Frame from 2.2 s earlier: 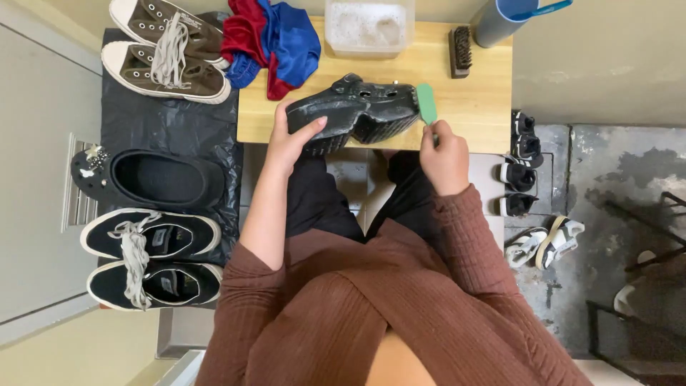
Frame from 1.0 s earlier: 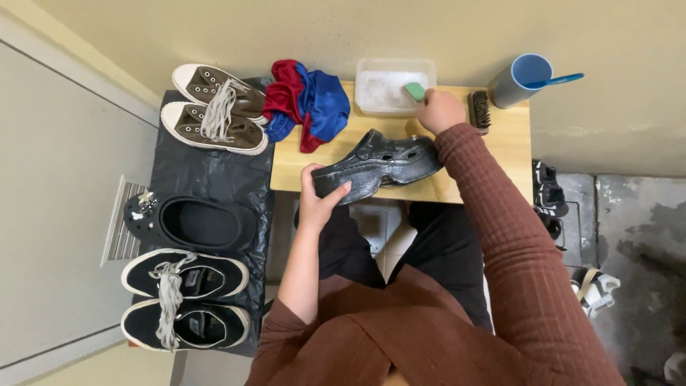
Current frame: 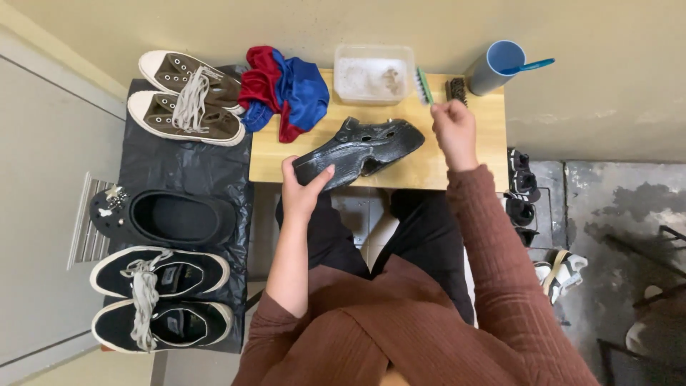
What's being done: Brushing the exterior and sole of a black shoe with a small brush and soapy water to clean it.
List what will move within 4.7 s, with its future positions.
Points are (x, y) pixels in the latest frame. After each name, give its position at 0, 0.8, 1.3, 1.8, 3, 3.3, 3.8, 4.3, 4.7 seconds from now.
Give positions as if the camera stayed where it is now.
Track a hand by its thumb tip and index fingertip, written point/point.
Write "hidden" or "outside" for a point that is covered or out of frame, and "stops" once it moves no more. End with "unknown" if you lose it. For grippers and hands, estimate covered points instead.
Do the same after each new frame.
black platform clog: (358, 150) (364, 154) (364, 153) (366, 154) (379, 166) (377, 165) (375, 166) (367, 163) (365, 151)
green scrub brush: (426, 90) (391, 162) (430, 138) (389, 167) (436, 141) (431, 140) (414, 147) (420, 137) (387, 146)
left hand: (335, 169)/(304, 156) (346, 177)/(309, 160) (343, 179)/(310, 161) (346, 180)/(312, 161) (360, 199)/(338, 164) (358, 199)/(336, 164) (357, 204)/(339, 165) (352, 190)/(325, 152) (349, 169)/(314, 152)
right hand: (435, 106)/(436, 112) (399, 186)/(399, 192) (435, 157)/(434, 163) (396, 193)/(398, 201) (438, 158)/(439, 162) (436, 155)/(437, 159) (421, 163)/(420, 165) (423, 154)/(426, 157) (388, 170)/(390, 177)

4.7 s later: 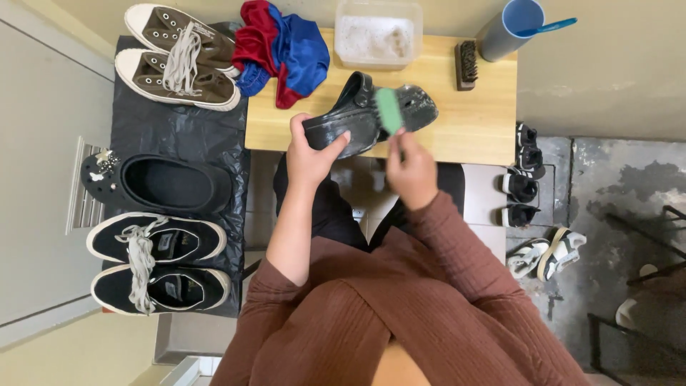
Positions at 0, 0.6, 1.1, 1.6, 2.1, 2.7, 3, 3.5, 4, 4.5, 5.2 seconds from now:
black platform clog: (367, 118) (373, 117) (374, 115) (374, 118) (369, 119) (356, 111) (355, 110) (358, 116) (367, 109) (375, 112) (372, 111)
green scrub brush: (390, 114) (374, 109) (372, 130) (374, 147) (407, 111) (400, 44) (411, 28) (411, 48) (370, 111) (356, 140) (371, 125)
left hand: (349, 137)/(313, 118) (359, 162)/(322, 118) (355, 169)/(319, 122) (357, 169)/(321, 123) (349, 166)/(311, 124) (332, 148)/(287, 110) (331, 141)/(291, 108) (317, 137)/(291, 116) (360, 154)/(318, 109) (358, 160)/(325, 112) (341, 159)/(309, 104)
right hand: (391, 140)/(393, 147) (384, 137)/(386, 140) (385, 157)/(390, 165) (385, 176)/(391, 187) (416, 136)/(416, 139) (408, 54)/(411, 58) (416, 46)/(421, 52) (420, 58)/(423, 69) (385, 134)/(386, 141) (370, 167)/(371, 174) (379, 154)/(380, 155)

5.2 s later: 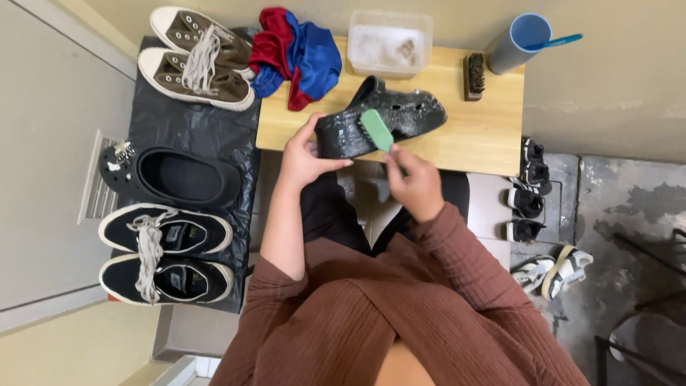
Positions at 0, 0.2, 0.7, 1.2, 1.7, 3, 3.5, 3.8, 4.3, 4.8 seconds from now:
green scrub brush: (378, 133) (442, 108) (416, 122) (358, 145) (391, 128) (419, 110) (363, 123) (350, 124) (419, 108) (429, 108)
left hand: (348, 164)/(319, 110) (344, 164)/(314, 111) (338, 161)/(309, 111) (355, 165)/(326, 113) (356, 166)/(326, 114) (368, 155)/(322, 103) (364, 155)/(323, 105) (363, 157)/(323, 108) (356, 153)/(319, 106) (357, 149)/(316, 103)
right hand: (385, 161)/(386, 162) (442, 126)/(441, 134) (427, 144)/(427, 154) (367, 173)/(373, 180) (401, 155)/(404, 162) (418, 134)/(419, 138) (375, 148)/(378, 157) (365, 146)/(369, 157) (426, 128)/(425, 134) (437, 126)/(437, 137)

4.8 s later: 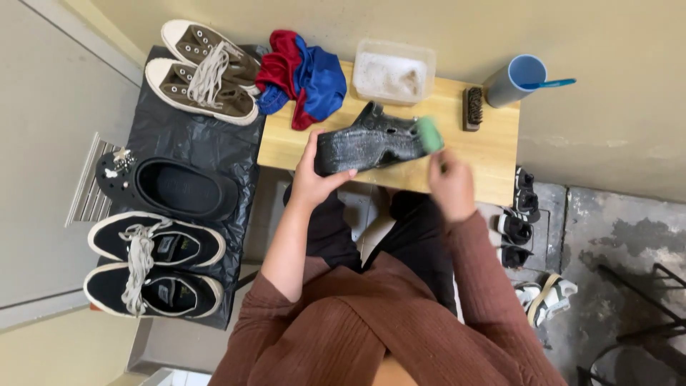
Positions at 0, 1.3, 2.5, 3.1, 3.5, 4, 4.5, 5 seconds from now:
black platform clog: (375, 142) (375, 140) (385, 152) (381, 155) (380, 152) (385, 153) stops
green scrub brush: (430, 137) (444, 142) (424, 149) (422, 142) (437, 138) (408, 148) (398, 151) (346, 168)
left hand: (359, 173)/(322, 125) (351, 171)/(318, 126) (358, 188)/(336, 133) (359, 193)/(343, 138) (360, 190)/(335, 133) (370, 192)/(343, 133) (368, 185)/(334, 132) (366, 187)/(341, 140)
right hand: (436, 155)/(436, 166) (450, 159)/(446, 171) (432, 168)/(427, 174) (426, 162)/(424, 164) (444, 155)/(443, 160) (407, 173)/(408, 178) (404, 174)/(405, 183) (357, 198)/(359, 192)

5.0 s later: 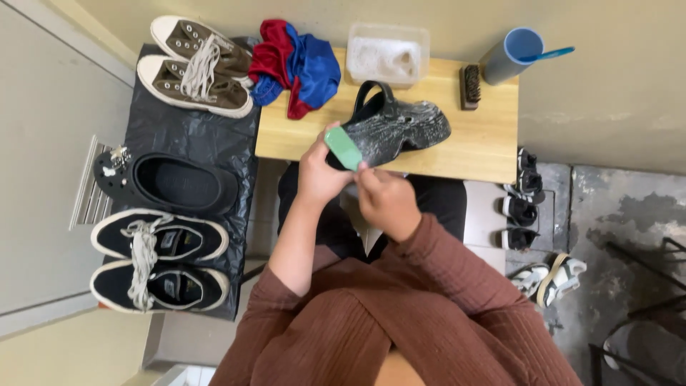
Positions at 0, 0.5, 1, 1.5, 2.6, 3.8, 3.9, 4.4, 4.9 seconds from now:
green scrub brush: (345, 150) (403, 130) (399, 140) (449, 120) (409, 139) (445, 117) (408, 128) (410, 124) (415, 118)
left hand: (367, 168)/(338, 121) (362, 169)/(326, 117) (362, 170)/(328, 118) (356, 172)/(325, 119) (357, 171)/(326, 118) (348, 169)/(317, 117) (351, 169)/(319, 117) stops
right hand: (359, 180)/(361, 174) (411, 156)/(414, 167) (413, 165)/(416, 175) (454, 140)/(453, 150) (416, 162)/(418, 174) (444, 136)/(443, 143) (410, 155)/(410, 162) (415, 147)/(416, 155) (415, 145)/(415, 149)

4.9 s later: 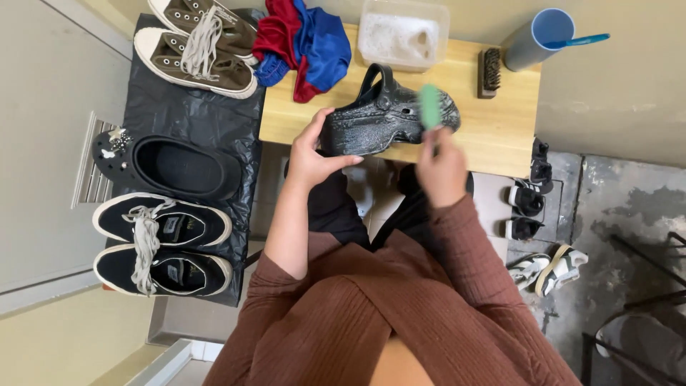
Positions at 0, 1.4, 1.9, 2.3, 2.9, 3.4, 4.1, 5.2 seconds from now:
green scrub brush: (430, 109) (430, 108) (440, 102) (451, 105) (439, 120) (432, 136) (444, 120) (425, 131)
right hand: (428, 137)/(428, 142) (432, 135)/(433, 136) (444, 126)/(440, 129) (452, 128)/(451, 135) (447, 145)/(446, 155) (447, 156)/(447, 169) (450, 148)/(448, 157) (426, 156)/(428, 167)

